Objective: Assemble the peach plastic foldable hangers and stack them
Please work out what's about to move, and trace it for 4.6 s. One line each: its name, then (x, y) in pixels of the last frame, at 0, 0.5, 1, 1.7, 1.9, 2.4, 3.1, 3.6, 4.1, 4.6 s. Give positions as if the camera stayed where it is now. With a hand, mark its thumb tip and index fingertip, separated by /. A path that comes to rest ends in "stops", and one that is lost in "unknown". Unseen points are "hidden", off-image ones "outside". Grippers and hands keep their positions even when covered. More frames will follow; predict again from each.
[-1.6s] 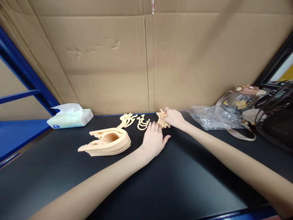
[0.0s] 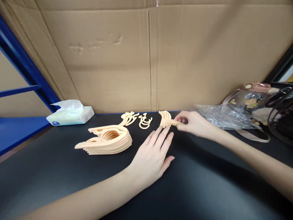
pair of curved peach hanger bars: (178, 124) (170, 162) (176, 166) (182, 154) (182, 146) (177, 151) (166, 175) stops
peach plastic hanger hook: (144, 125) (144, 125) (144, 125) (144, 125) (144, 125) hidden hidden (168, 131) (172, 140) (177, 148)
left hand: (172, 155)/(171, 134) (163, 163)/(161, 162) (163, 169)/(162, 165) (157, 147)/(157, 144) (149, 138)/(151, 137) (142, 128)/(144, 133) (146, 127)/(147, 131) (173, 146)/(172, 144) (178, 154)/(177, 154) (131, 112)/(125, 114)
right hand: (177, 126)/(176, 125) (174, 166)/(170, 161) (174, 172)/(174, 163) (180, 157)/(181, 152) (180, 148)/(183, 145) (173, 156)/(179, 151) (165, 190)/(169, 171) (176, 130)/(178, 135) (178, 140)/(174, 142) (171, 140)/(171, 142)

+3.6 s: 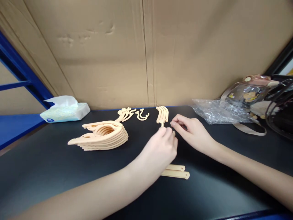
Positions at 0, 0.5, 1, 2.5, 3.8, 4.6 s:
peach plastic hanger hook: (163, 126) (168, 135) (172, 143) stops
peach plastic hanger connector piece: hidden hidden hidden (123, 112) (157, 134) (154, 132)
left hand: (168, 141)/(167, 139) (173, 148)/(172, 148) (126, 108)/(120, 110) (130, 108)/(124, 111) (155, 132)/(156, 135) (152, 147)/(153, 138)
right hand: (172, 125)/(173, 130) (174, 134)/(170, 137) (166, 135)/(167, 137) (167, 136)/(166, 136) (168, 132)/(168, 134) (176, 133)/(167, 133)

